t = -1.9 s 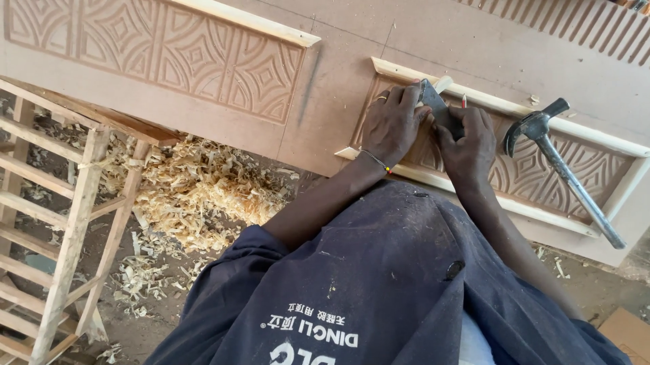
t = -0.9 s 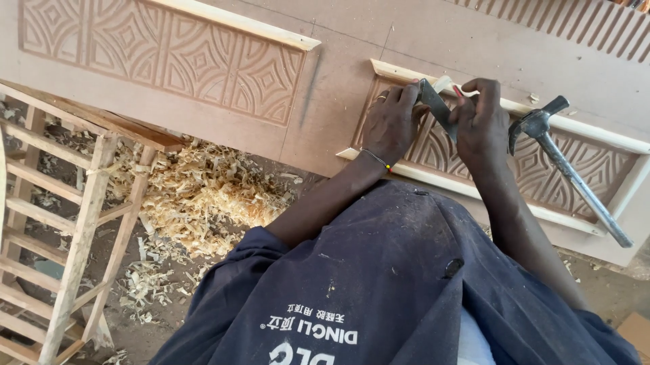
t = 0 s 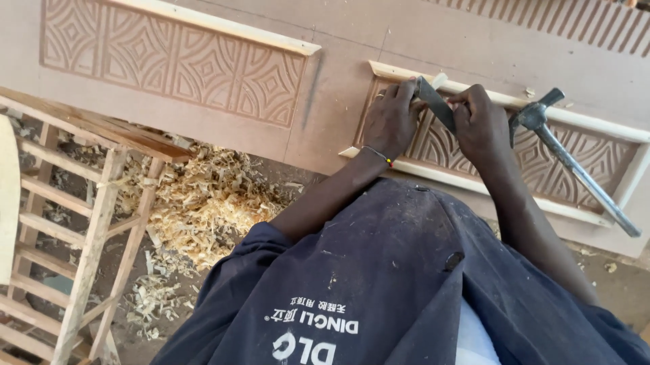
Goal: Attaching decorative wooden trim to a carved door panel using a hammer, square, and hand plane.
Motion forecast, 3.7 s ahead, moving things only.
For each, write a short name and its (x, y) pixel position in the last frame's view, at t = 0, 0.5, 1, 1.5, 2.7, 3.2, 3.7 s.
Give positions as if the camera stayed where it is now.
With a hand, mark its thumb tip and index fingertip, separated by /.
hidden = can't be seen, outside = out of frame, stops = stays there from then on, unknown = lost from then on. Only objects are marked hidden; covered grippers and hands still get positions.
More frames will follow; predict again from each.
short pale wooden trim strip: (436, 82) (414, 101) (388, 104) (455, 156) outside outside outside
metal try square: (435, 102) (469, 81) (440, 124) (463, 145) (450, 139) stops
short red pencil: (450, 103) (499, 100) (468, 116) (473, 125) stops
left hand: (428, 105)/(414, 88) (412, 106)/(408, 66) (391, 112)/(391, 94) (460, 165)/(452, 146) outside/(647, 272) outside outside
right hand: (453, 105)/(451, 100) (470, 126)/(480, 107) (455, 148)/(452, 126) (496, 200)/(505, 186) outside outside unknown

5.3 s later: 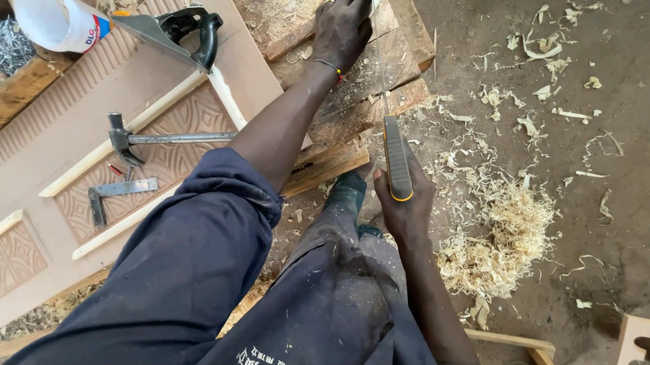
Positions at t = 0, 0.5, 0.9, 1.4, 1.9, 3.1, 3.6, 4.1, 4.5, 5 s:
hand saw with yellow and black handle: (394, 142) (397, 146) (398, 161) (394, 148) (389, 144) (379, 74) (375, 42) (374, 36) (379, 97) (389, 136)
left hand: (356, 16)/(368, 2) (356, 18)/(364, 19) unknown
right hand: (379, 171)/(397, 140) (381, 174)/(403, 140) (380, 191)/(398, 164) (377, 178)/(401, 146) (377, 168)/(396, 141) (366, 103)/(383, 74) (363, 78)/(381, 50) (365, 75)/(373, 44) (368, 124)/(385, 99) (376, 158)/(393, 126)

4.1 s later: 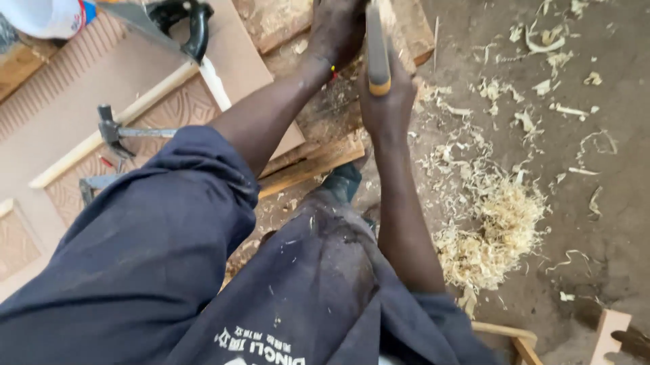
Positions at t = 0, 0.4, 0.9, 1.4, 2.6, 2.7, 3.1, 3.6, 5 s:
short pale wooden trim strip: hidden outside outside outside (391, 93) (393, 97) stops
hand saw with yellow and black handle: (376, 39) (379, 100) (389, 141) (396, 188) (393, 247) (395, 253) (396, 307) (392, 243) (395, 274)
right hand: (365, 79)/(374, 47) (367, 129)/(386, 103) (375, 163)/(393, 131) (382, 209)/(403, 176) (375, 247)/(395, 223) (376, 252)/(394, 227) (376, 287)/(406, 262) (374, 234)/(395, 203) (376, 267)/(406, 241)

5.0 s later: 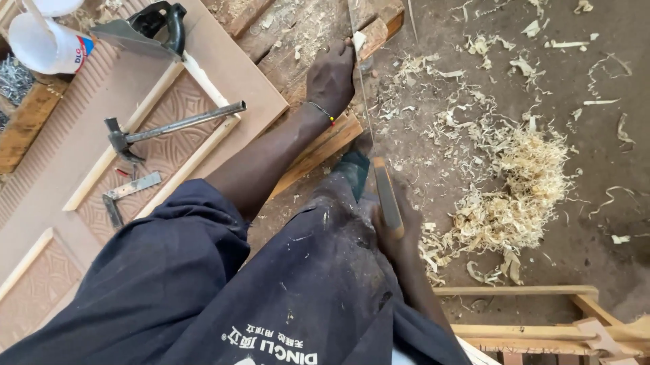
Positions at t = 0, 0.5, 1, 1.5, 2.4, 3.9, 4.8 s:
short pale wooden trim strip: (359, 43) (350, 45) (274, 76) (203, 189) (60, 236) (84, 229) (84, 230)
hand saw with yellow and black handle: (385, 185) (393, 210) (332, 46) (339, 62) stops
left hand: (339, 60)/(349, 55) (340, 60)/(351, 53) (277, 85)/(277, 66) (195, 183)/(187, 169) (72, 245)/(71, 244) (91, 230)/(79, 235) (98, 226)/(75, 233)
right hand: (378, 204)/(400, 169) (378, 225)/(396, 196) (315, 91)/(308, 49) (215, 220)/(215, 197) (111, 187)/(125, 184) (95, 193)/(119, 187) (103, 189)/(122, 185)

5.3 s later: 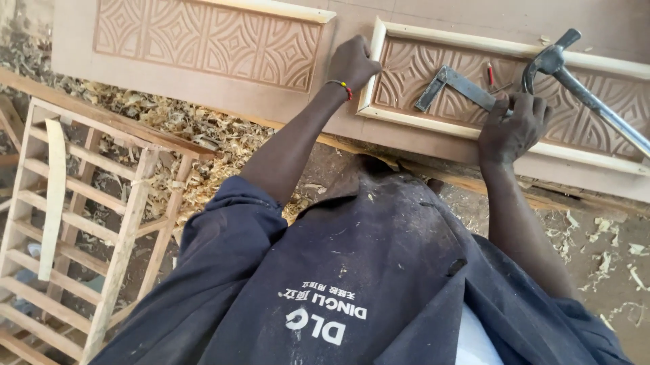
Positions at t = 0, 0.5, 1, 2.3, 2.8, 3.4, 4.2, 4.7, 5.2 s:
short pale wooden trim strip: (373, 61) (462, 172) (639, 226) outside outside outside hidden hidden hidden
left hand: (373, 69)/(367, 61) (496, 158)/(476, 151) outside outside outside outside outside outside outside
right hand: (507, 94)/(509, 102) (491, 149)/(493, 135) outside unknown

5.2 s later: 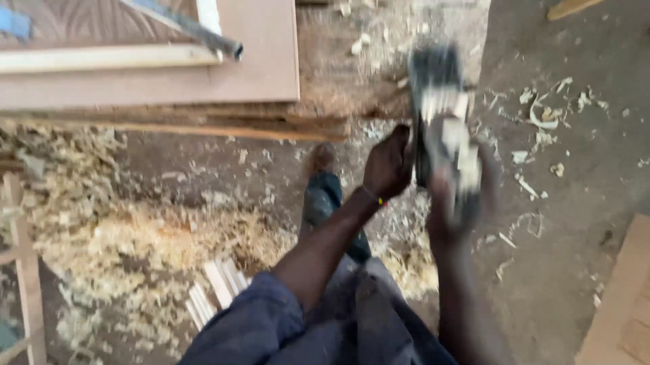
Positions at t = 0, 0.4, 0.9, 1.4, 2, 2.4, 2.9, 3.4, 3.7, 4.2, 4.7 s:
short pale wooden trim strip: hidden hidden hidden hidden (418, 125) (344, 217) (123, 236) (57, 142) outside outside outside
metal hand plane with black handle: (444, 132) (439, 168) (435, 143) (448, 90) (430, 29) (413, 0) (413, 0) (413, 0) (413, 0) (413, 0) hidden
left hand: (413, 140)/(410, 126) (416, 146)/(414, 137) (411, 152)/(408, 140) (411, 139)/(413, 131) (421, 135)/(420, 143) (337, 203)/(369, 181) (188, 274)/(154, 245) (51, 178)/(47, 151) outside outside outside
right hand: (442, 162)/(470, 136) (431, 200)/(461, 160) (432, 180)/(472, 148) (446, 154)/(480, 110) (442, 51)/(463, 2) (437, 137)/(445, 116) (219, 226)/(224, 217) (61, 124)/(51, 79) outside outside outside

